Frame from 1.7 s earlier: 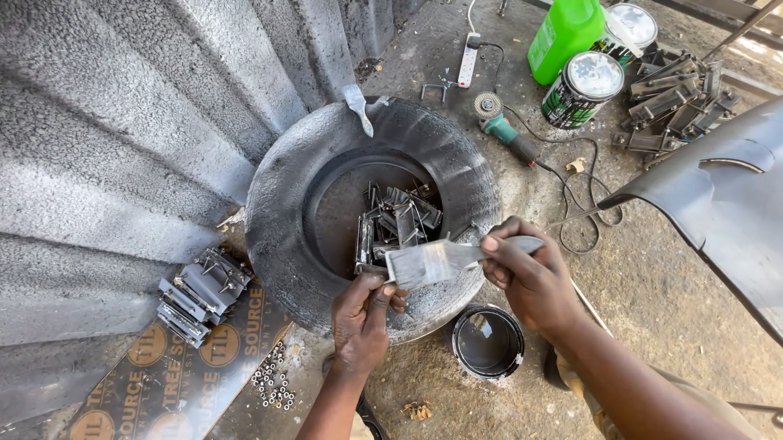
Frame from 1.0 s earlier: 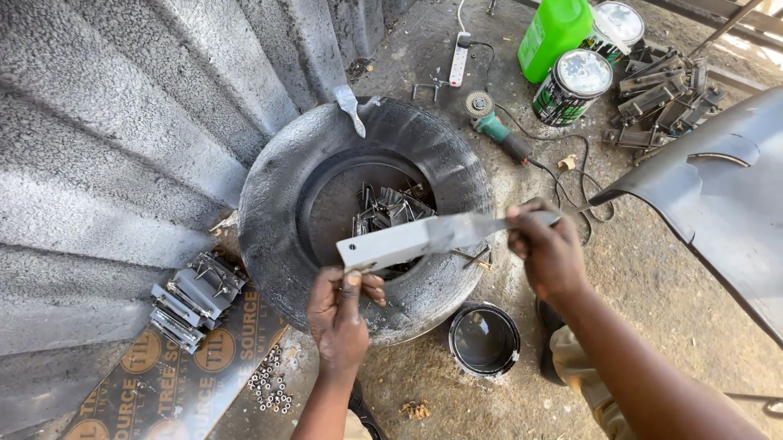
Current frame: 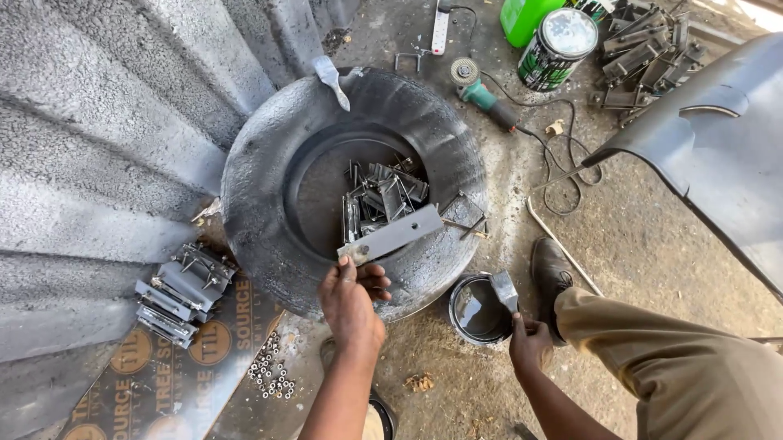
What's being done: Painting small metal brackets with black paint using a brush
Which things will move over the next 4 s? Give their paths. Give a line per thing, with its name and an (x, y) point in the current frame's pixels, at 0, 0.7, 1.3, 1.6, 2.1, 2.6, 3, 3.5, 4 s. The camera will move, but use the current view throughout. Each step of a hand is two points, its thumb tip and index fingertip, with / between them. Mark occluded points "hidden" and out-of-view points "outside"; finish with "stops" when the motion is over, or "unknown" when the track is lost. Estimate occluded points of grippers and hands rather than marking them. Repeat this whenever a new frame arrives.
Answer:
paint-coated grey brush: (509, 299) (492, 321) (492, 321) (492, 321) (492, 321) hidden hidden hidden hidden
metal angle bracket with holes: (391, 236) (401, 253) (407, 262) (407, 260) (406, 258) (407, 258) (406, 252) (406, 236) (393, 243)
square metal U-bolt: (466, 210) (455, 207) (398, 280) (386, 256) (368, 261) (374, 261) (395, 250) (377, 256) (313, 329)
left hand: (341, 257)/(360, 265) (358, 250)/(370, 258) (360, 252)/(370, 257) (361, 250)/(372, 257) (361, 248)/(371, 256) (368, 249)/(378, 258) (359, 254)/(367, 255) (353, 262)/(367, 268) (415, 270)/(406, 258)
right hand: (514, 313)/(524, 327) (473, 213)/(476, 210) (469, 255)/(473, 238) (464, 246)/(469, 232) (450, 257)/(457, 244) (441, 271)/(442, 269) (442, 272)/(454, 284) (430, 252)/(433, 255) (414, 257)/(422, 257)

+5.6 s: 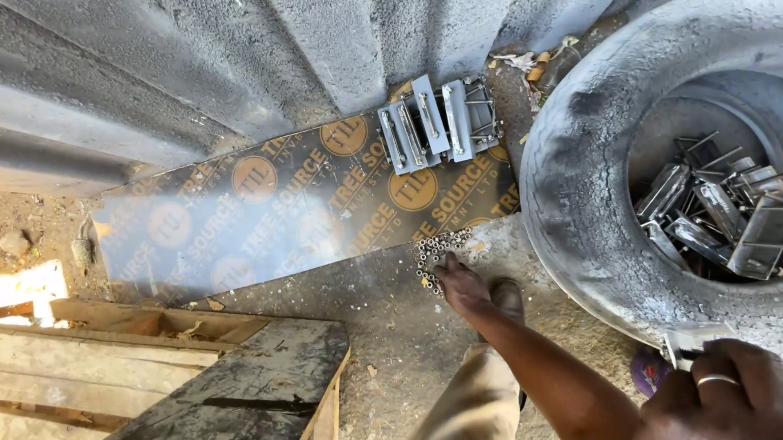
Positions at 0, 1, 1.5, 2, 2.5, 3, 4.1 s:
metal angle bracket with holes: hidden (683, 325) (684, 328) (720, 310) outside outside outside
right hand: (442, 283)/(438, 272) (471, 269)/(470, 264) (481, 255)/(484, 248) (517, 224)/(517, 232) outside outside outside

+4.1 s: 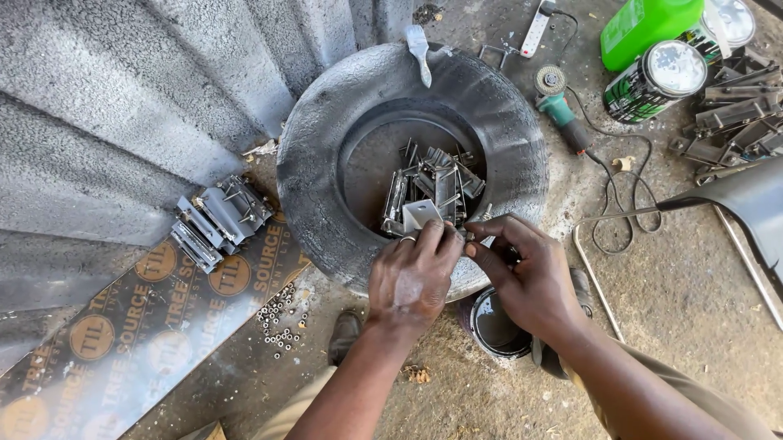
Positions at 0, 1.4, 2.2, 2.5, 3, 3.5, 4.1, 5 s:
metal angle bracket with holes: (423, 218) (435, 224) (429, 225) (431, 228) (432, 226) (425, 233) (446, 266) (446, 266)
square metal U-bolt: hidden hidden hidden (466, 249) (456, 249) (445, 249) (452, 265) (450, 260)
small steel nut: (469, 236) (473, 241) (467, 240) (474, 235) (465, 239) (445, 221) hidden hidden
left hand: (441, 239)/(448, 235) (450, 247)/(457, 242) (443, 253)/(452, 244) (441, 249)/(450, 241) (444, 247)/(454, 238) (422, 227)/(430, 219) (458, 274)/(461, 272) (450, 276)/(447, 271)
right hand: (468, 246)/(468, 231) (477, 260)/(494, 254) (467, 252)/(470, 234) (483, 235)/(480, 229) (468, 246)/(471, 240) (469, 263)/(472, 265) (466, 260)/(477, 267) (470, 245)/(456, 239)

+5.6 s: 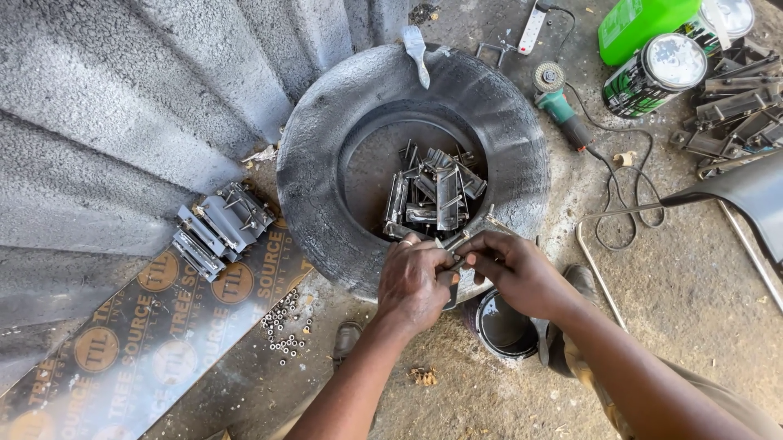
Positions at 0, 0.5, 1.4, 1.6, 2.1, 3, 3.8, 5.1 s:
metal angle bracket with holes: (449, 269) (450, 268) (448, 267) (450, 268) (451, 272) (457, 291) (459, 280) (472, 268)
square metal U-bolt: (454, 264) (459, 262) (453, 262) (455, 263) (454, 262) (442, 245) (449, 250) (452, 257)
left hand: (448, 278)/(450, 274) (448, 278)/(452, 275) (446, 280)/(449, 278) (448, 277)/(449, 276) (454, 276)/(454, 275) (460, 281)/(455, 285) (470, 283)/(464, 281) (472, 269)/(463, 260)
right hand: (472, 262)/(461, 261) (474, 257)/(466, 248) (464, 247)/(479, 289) (469, 272)/(470, 253) (467, 268)/(470, 257) (460, 258)/(484, 276) (470, 252)/(489, 272) (543, 332)/(550, 338)

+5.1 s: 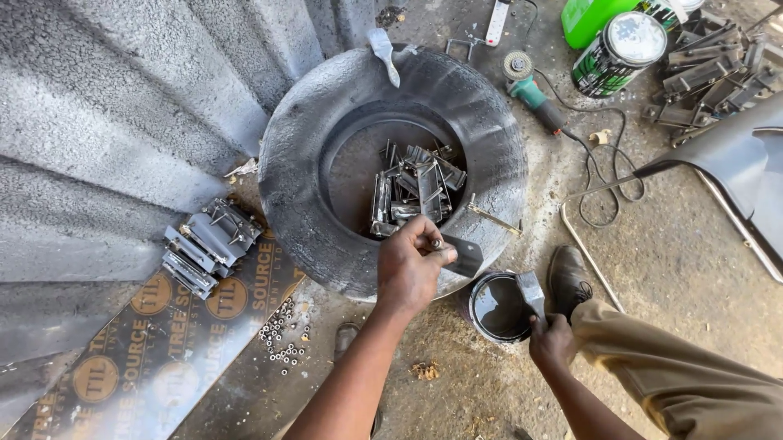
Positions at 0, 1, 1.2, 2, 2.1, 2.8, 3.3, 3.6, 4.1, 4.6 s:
paint-coated grey brush: (535, 301) (507, 316) (501, 311) (501, 315) (498, 321) (555, 249) (509, 235) (516, 236) (501, 234) (519, 233)
metal angle bracket with holes: (453, 254) (442, 238) (439, 236) (439, 236) (439, 236) (432, 227) (411, 235) stops
small steel nut: (437, 244) (424, 241) (422, 240) (421, 240) (422, 240) (424, 239) (435, 247) stops
left hand: (454, 255)/(443, 247) (444, 243)/(432, 239) (443, 242)/(430, 239) (438, 242)/(426, 239) (437, 241)/(426, 239) (435, 237)/(424, 239) (444, 240)/(433, 245) stops
right hand: (537, 314)/(545, 319) (500, 311)/(506, 310) (496, 307)/(501, 307) (494, 310)/(499, 311) (486, 315)/(492, 318) (605, 224)/(582, 245) (535, 206)/(525, 230) (536, 209)/(528, 232) (514, 213)/(515, 234) (553, 211)/(545, 231)

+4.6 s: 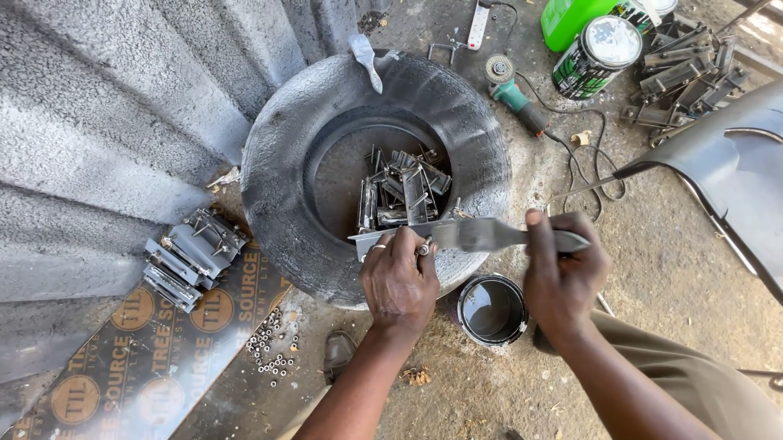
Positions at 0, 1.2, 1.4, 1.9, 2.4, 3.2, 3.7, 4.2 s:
paint-coated grey brush: (504, 236) (507, 233) (502, 248) (474, 264) (519, 224) (521, 180) (512, 218) (499, 229)
metal angle bracket with holes: (401, 236) (404, 234) (411, 233) (415, 234) (417, 219) (404, 248) (410, 266) (413, 276)
square metal U-bolt: (423, 248) (413, 246) (409, 245) (409, 247) (403, 227) (403, 248) (413, 269) (415, 281)
small steel nut: (422, 251) (412, 249) (407, 247) (408, 249) (392, 230) hidden hidden hidden
left hand: (433, 244)/(423, 251) (421, 244)/(412, 247) (418, 243)/(405, 245) (420, 242)/(406, 247) (416, 226)/(399, 225) (381, 216)/(380, 236) (393, 229)/(389, 247) (401, 236)/(396, 257)
right hand: (537, 213)/(530, 234) (531, 219)/(531, 230) (524, 225)/(518, 244) (486, 249)/(490, 267) (557, 207)/(549, 225) (574, 194)/(557, 188) (544, 214)/(527, 209) (524, 220)/(514, 219)

